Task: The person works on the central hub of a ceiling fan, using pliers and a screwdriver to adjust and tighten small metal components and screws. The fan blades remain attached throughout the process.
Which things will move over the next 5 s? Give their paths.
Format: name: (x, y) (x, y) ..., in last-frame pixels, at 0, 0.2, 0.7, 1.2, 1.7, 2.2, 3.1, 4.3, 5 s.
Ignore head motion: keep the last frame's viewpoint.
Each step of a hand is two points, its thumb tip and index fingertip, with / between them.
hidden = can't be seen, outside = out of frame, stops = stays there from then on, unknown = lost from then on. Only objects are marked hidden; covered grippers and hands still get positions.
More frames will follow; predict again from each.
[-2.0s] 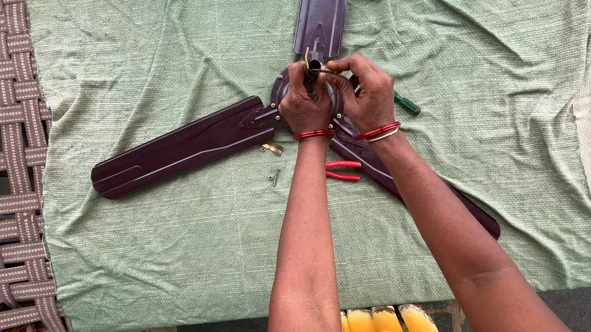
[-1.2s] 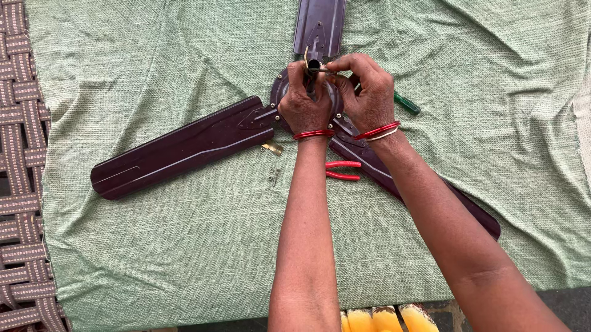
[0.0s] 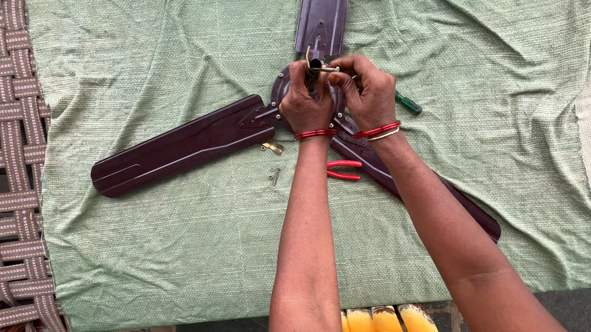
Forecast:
small metal nut: (337, 69) (338, 71) (359, 123) (370, 150) (369, 147) stops
brass shackle plate: (273, 147) (273, 147) (273, 147) (273, 147) (273, 147) (266, 146) (351, 123) (374, 72) (346, 68)
right hand: (330, 72)/(335, 64) (336, 69)/(338, 65) (363, 107)/(359, 102) (369, 148)/(371, 145) (349, 150)/(355, 149) (279, 157)/(275, 145) (372, 121)/(368, 119) (378, 66)/(373, 62) (356, 60)/(358, 59)

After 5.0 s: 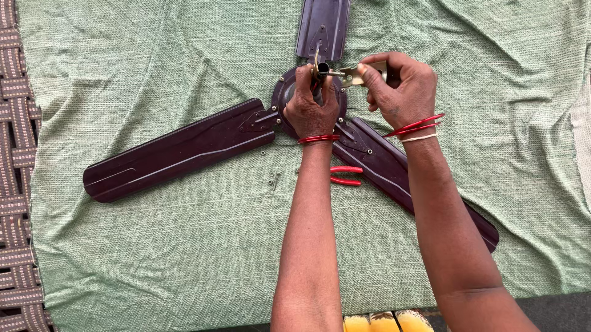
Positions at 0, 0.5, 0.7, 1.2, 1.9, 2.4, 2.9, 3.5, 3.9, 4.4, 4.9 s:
brass shackle plate: (362, 74) (350, 63) (346, 70) (342, 65) (334, 54) (335, 60) (336, 59) (339, 54) (339, 58) (335, 60) (323, 61)
left hand: (329, 72)/(317, 68) (329, 71)/(315, 68) (328, 71)/(315, 68) (331, 70)/(313, 66) (329, 70)/(316, 66) (327, 73)/(315, 68) (325, 74)/(314, 63) (331, 76)/(309, 54) stops
right hand: (364, 66)/(365, 65) (342, 52)/(350, 57) (332, 76)/(346, 64) (326, 81)/(336, 57) (330, 67)/(335, 49) (329, 75)/(332, 55) (328, 69)/(329, 54) (330, 66)/(331, 49) (336, 63)/(330, 52) (333, 65)/(328, 51) (344, 130)/(337, 123)

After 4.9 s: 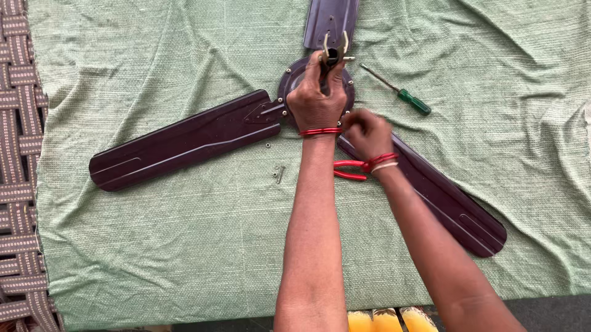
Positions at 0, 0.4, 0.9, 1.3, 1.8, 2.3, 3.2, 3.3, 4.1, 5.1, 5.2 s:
small metal nut: (380, 145) (380, 145) (375, 147) (374, 148) (365, 68) (355, 63) stops
right hand: (355, 124)/(348, 117) (324, 157)/(331, 157) (377, 145)/(383, 136) (372, 147)/(377, 142) (368, 79)/(372, 68) (355, 68)/(359, 58) (352, 64)/(355, 54) (352, 64)/(354, 55) (348, 59)/(353, 55) (347, 66)/(355, 54) (350, 70)/(356, 55)

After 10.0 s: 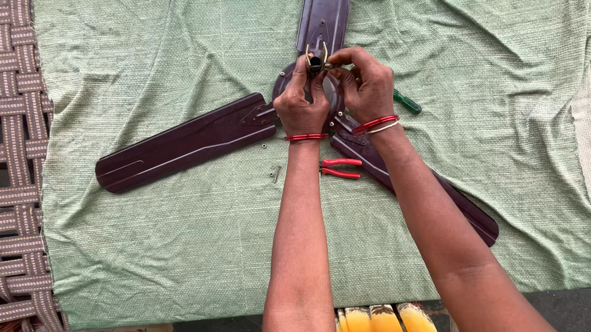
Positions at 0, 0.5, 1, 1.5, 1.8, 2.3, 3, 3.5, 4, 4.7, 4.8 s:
red-handled pliers: (338, 168) (338, 168) (338, 168) (338, 168) (338, 168) (338, 168) (334, 170) (330, 175) (328, 176) (329, 170) (328, 168)
left hand: (319, 70)/(306, 50) (317, 73)/(310, 55) (312, 81)/(308, 55) (313, 79)/(307, 54) (312, 80)/(309, 56) (317, 75)/(307, 57) (318, 72)/(307, 55) (320, 69)/(308, 50) stops
right hand: (332, 67)/(332, 60) (335, 72)/(334, 62) (333, 73)/(330, 66) (333, 75)/(335, 68) (331, 75)/(335, 67) (334, 128)/(340, 126) (343, 177)/(344, 174) (334, 186)/(337, 178) (333, 191)/(337, 177) (335, 187)/(336, 174) (333, 185)/(336, 172)

